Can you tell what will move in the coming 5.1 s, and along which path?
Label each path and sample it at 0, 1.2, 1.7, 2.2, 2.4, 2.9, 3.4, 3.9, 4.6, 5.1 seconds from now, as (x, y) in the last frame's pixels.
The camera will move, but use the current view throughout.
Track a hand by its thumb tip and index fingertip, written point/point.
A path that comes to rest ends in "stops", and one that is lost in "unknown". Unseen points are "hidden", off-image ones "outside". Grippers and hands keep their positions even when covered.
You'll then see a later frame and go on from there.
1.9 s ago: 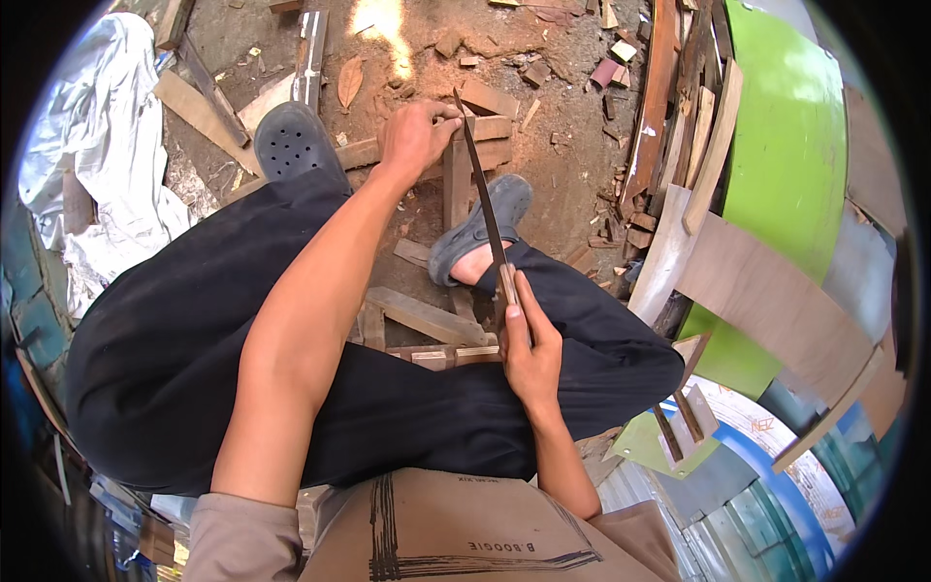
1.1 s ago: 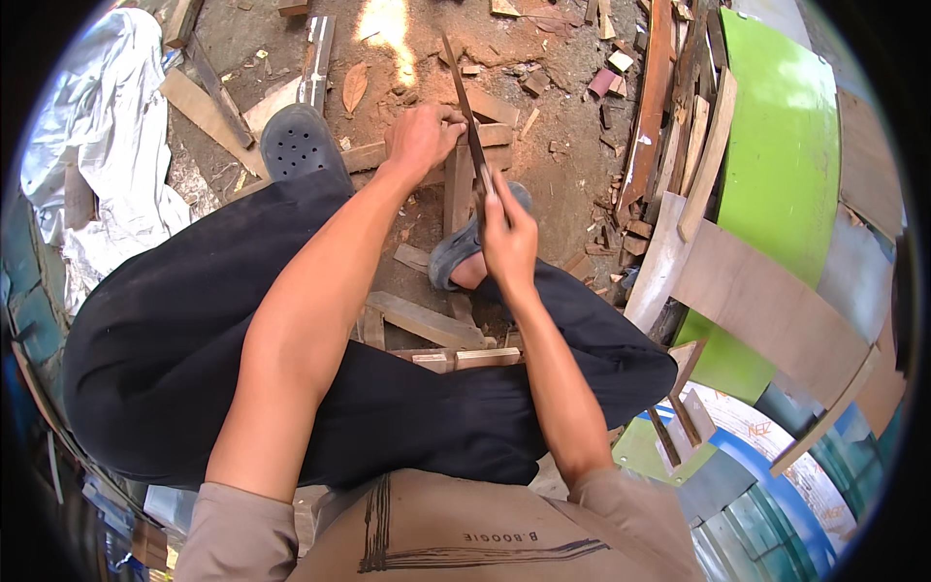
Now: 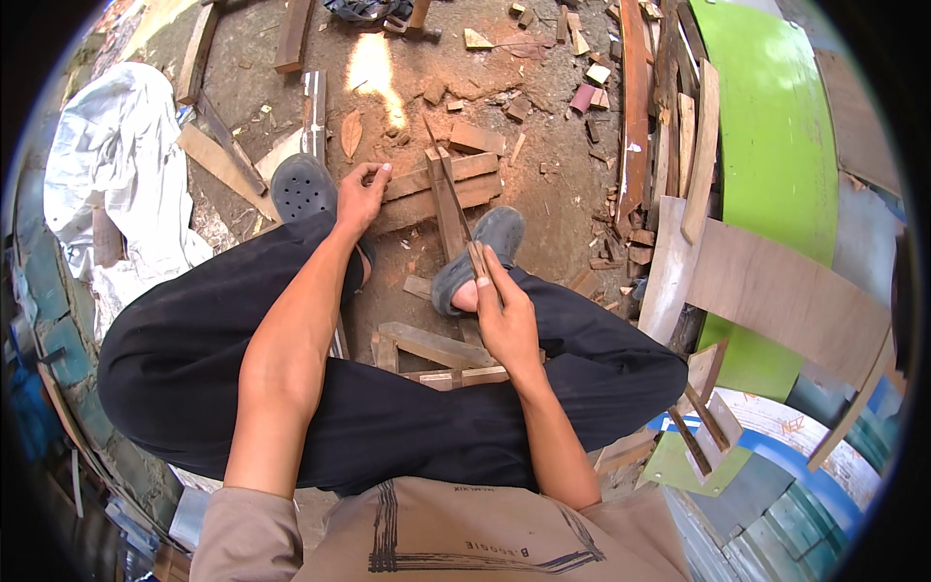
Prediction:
hand saw with wooden handle: (463, 221) (466, 227) (458, 191) (445, 146) (460, 191) (448, 152) (456, 199) (472, 241) (447, 136) (484, 263)
left hand: (389, 165)/(386, 171) (388, 159)/(384, 167) (384, 163)/(386, 164) (392, 167)/(392, 168) (391, 167)/(391, 168) (392, 175)/(393, 172) (392, 181)/(392, 181) (390, 180)/(392, 183) (419, 174)/(422, 173) (407, 181)/(409, 180)
right hand: (484, 277)/(487, 249) (488, 282)/(491, 256) (474, 228)/(480, 211) (455, 167)/(468, 149) (477, 232)/(479, 213) (457, 186)/(466, 174) (473, 237)/(480, 215) (494, 290)/(496, 266) (469, 166)/(466, 147) (515, 324)/(511, 297)

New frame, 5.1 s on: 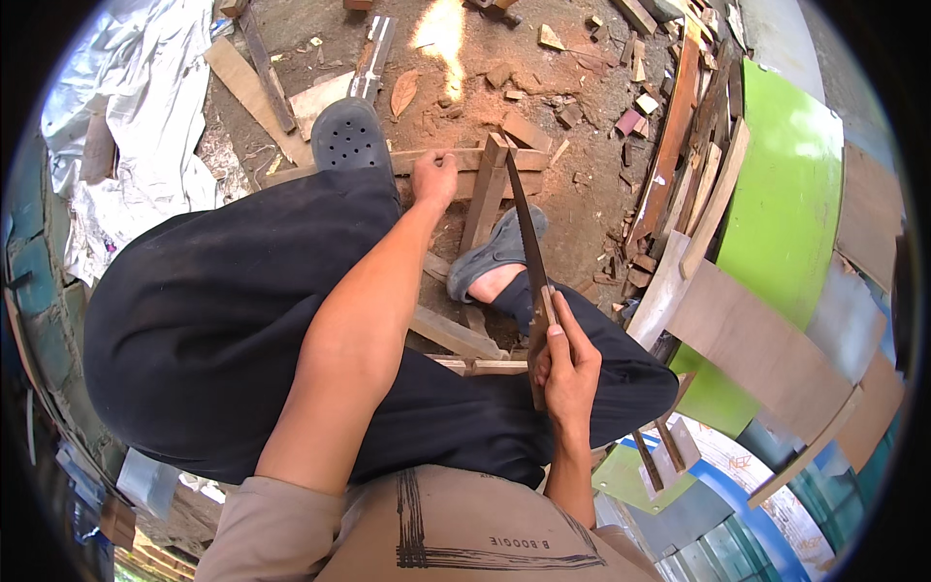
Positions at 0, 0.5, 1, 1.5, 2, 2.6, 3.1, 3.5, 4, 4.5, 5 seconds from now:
hand saw with wooden handle: (534, 262) (525, 248) (514, 173) (514, 163) (516, 163) (518, 156) (517, 189) (521, 264) (516, 212) (517, 166) (516, 148)
left hand: (448, 155)/(448, 155) (476, 138)/(476, 147) (456, 130)/(471, 147) (468, 125)/(474, 144) (466, 124)/(471, 147) (477, 127)/(481, 147) (482, 129)/(484, 150) (468, 136)/(481, 152) (476, 133)/(479, 147) (480, 131)/(485, 148) (487, 129)/(493, 148)
right hand: (554, 327)/(550, 300) (537, 301)/(537, 274) (524, 214)/(523, 195) (512, 200)/(514, 179) (518, 200)/(519, 178) (520, 191)/(524, 169) (523, 236)/(528, 211) (531, 325)/(537, 294) (522, 263)/(529, 234) (520, 210)/(526, 185) (516, 184)/(527, 167)

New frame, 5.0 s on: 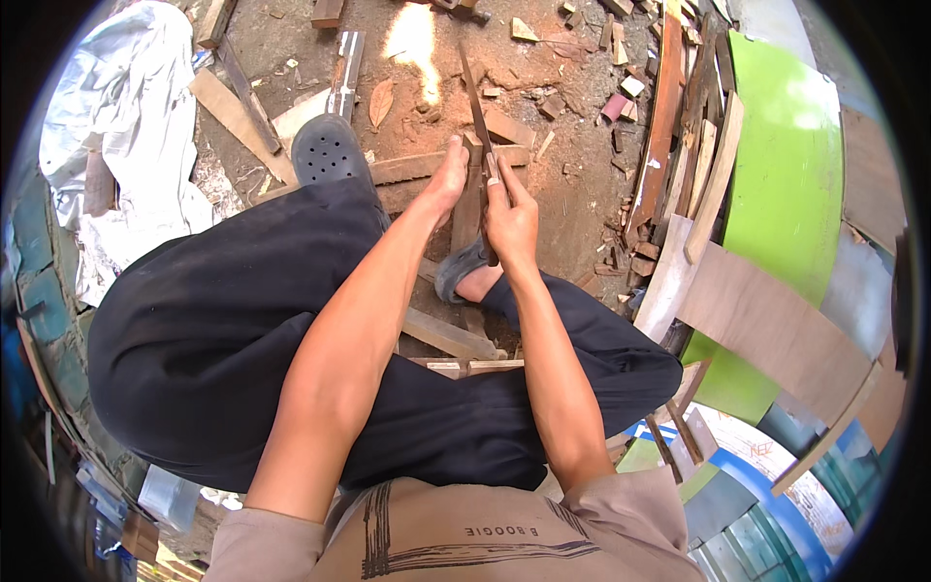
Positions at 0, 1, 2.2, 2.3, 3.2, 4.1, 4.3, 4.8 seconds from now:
hand saw with wooden handle: (486, 145) (500, 233) (501, 228) (502, 238) (484, 156) (489, 215) (486, 160) (483, 154)
right hand: (489, 182)/(500, 163) (517, 261)/(511, 248) (517, 258)/(512, 259) (520, 269)/(516, 274) (500, 180)/(497, 191) (505, 248)/(499, 255) (494, 183)/(491, 191) (494, 176)/(493, 186)

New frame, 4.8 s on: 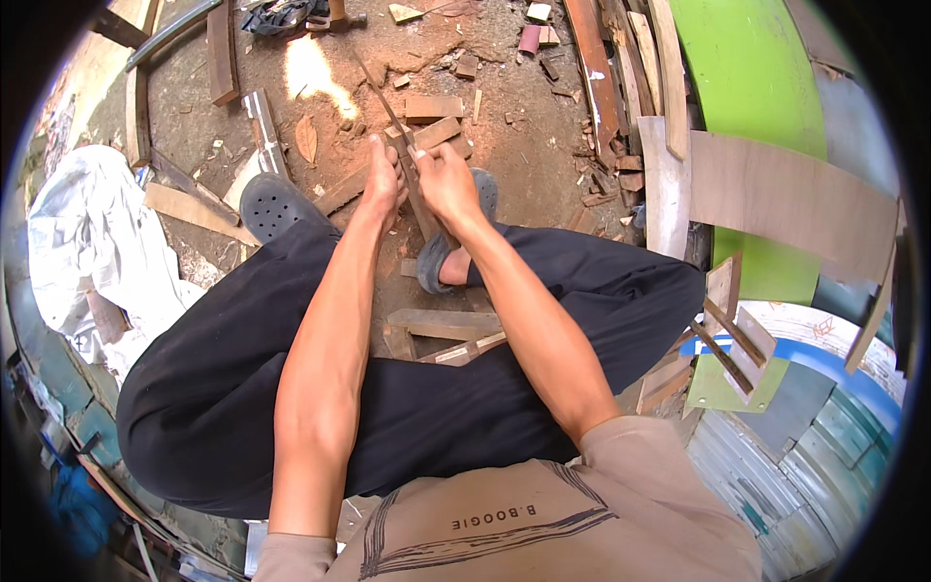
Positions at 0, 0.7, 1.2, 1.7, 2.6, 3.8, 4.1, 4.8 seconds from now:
hand saw with wooden handle: (407, 143) (411, 155) (416, 142) (422, 155) (423, 180) (436, 208) (407, 151) (446, 211)
right hand: (425, 158)/(432, 167) (429, 179)/(438, 187) (429, 157)/(433, 172) (440, 177)/(447, 187) (433, 184)/(438, 193) (456, 223)/(463, 227) (424, 166)/(431, 173) (469, 233)/(471, 239)

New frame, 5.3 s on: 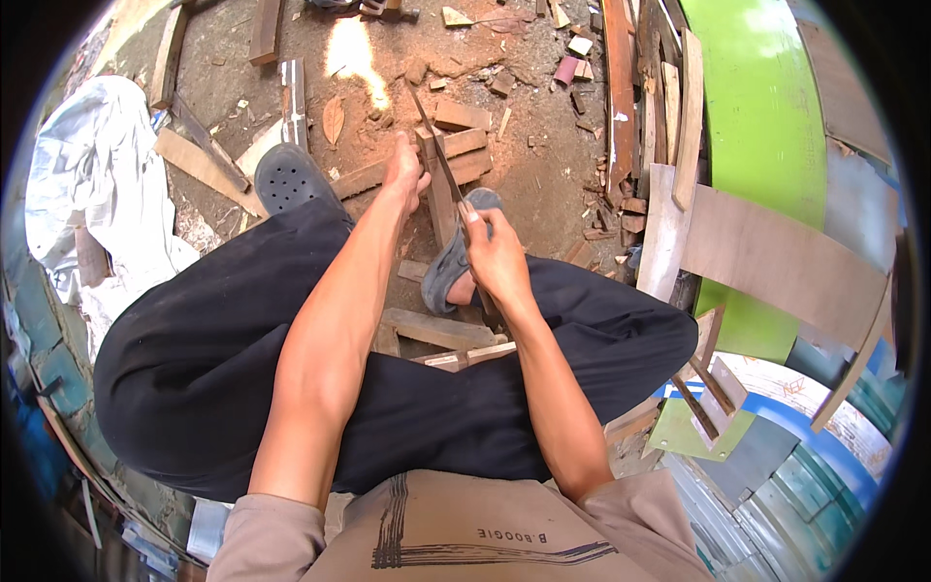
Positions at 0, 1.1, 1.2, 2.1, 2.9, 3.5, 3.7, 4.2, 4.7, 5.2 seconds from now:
hand saw with wooden handle: (457, 195) (554, 264) (565, 258) (550, 253) (505, 232) stops
short brown wooden beam: (439, 189) (435, 183) (435, 188) (466, 213) (457, 212) (453, 209) (450, 207) (470, 210) (477, 207) (483, 207)
left hand: (398, 128)/(416, 146) (424, 139)/(413, 117) (433, 152)/(425, 114) (425, 108)/(417, 108) (451, 168)/(418, 132) (434, 170)/(385, 145) (430, 165)/(394, 147) (445, 166)/(414, 151) (460, 159)/(417, 125) (468, 140)/(449, 114)
right hand: (471, 216)/(473, 225) (554, 346)/(550, 312) (562, 341)/(557, 308) (543, 301)/(539, 282) (505, 287)/(505, 268) unknown

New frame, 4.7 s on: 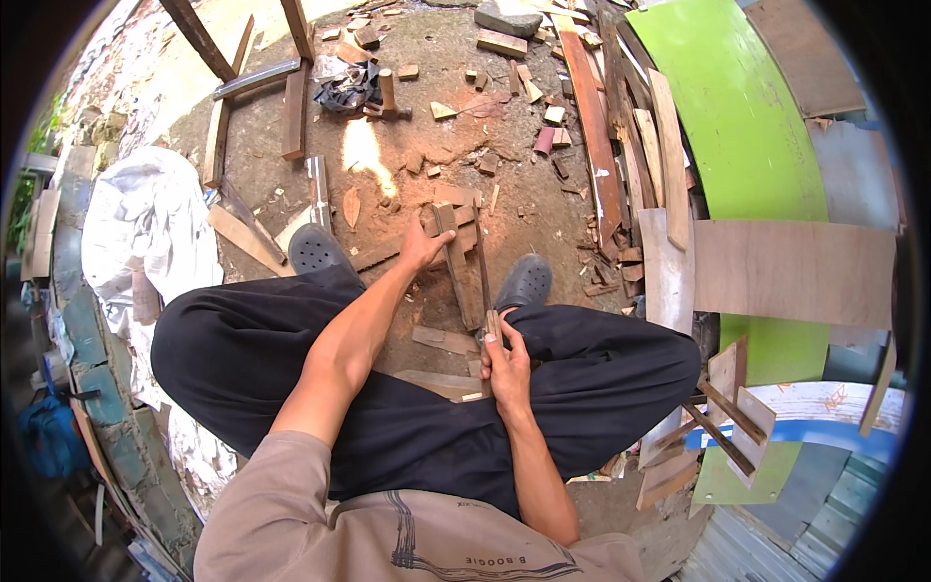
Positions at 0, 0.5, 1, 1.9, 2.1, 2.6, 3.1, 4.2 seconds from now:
hand saw with wooden handle: (484, 288) (489, 293) (484, 293) (489, 293) (489, 292) (458, 281) (476, 299) (468, 313)
short brown wooden beam: (458, 268) (459, 265) (455, 267) (441, 281) (442, 278) (438, 266) (453, 267) (444, 265)
left hand: (455, 234)/(420, 210) (458, 217)/(444, 197) (452, 224)/(442, 200) (440, 224)/(432, 201) (437, 232)/(424, 202) (427, 227)/(422, 215) stops
right hand: (488, 334)/(494, 321) (489, 335)/(494, 322) (484, 335)/(491, 323) (492, 340)/(499, 321) (488, 349)/(499, 326) (476, 363)/(491, 313) (486, 369)/(500, 331) (482, 382)/(495, 343)

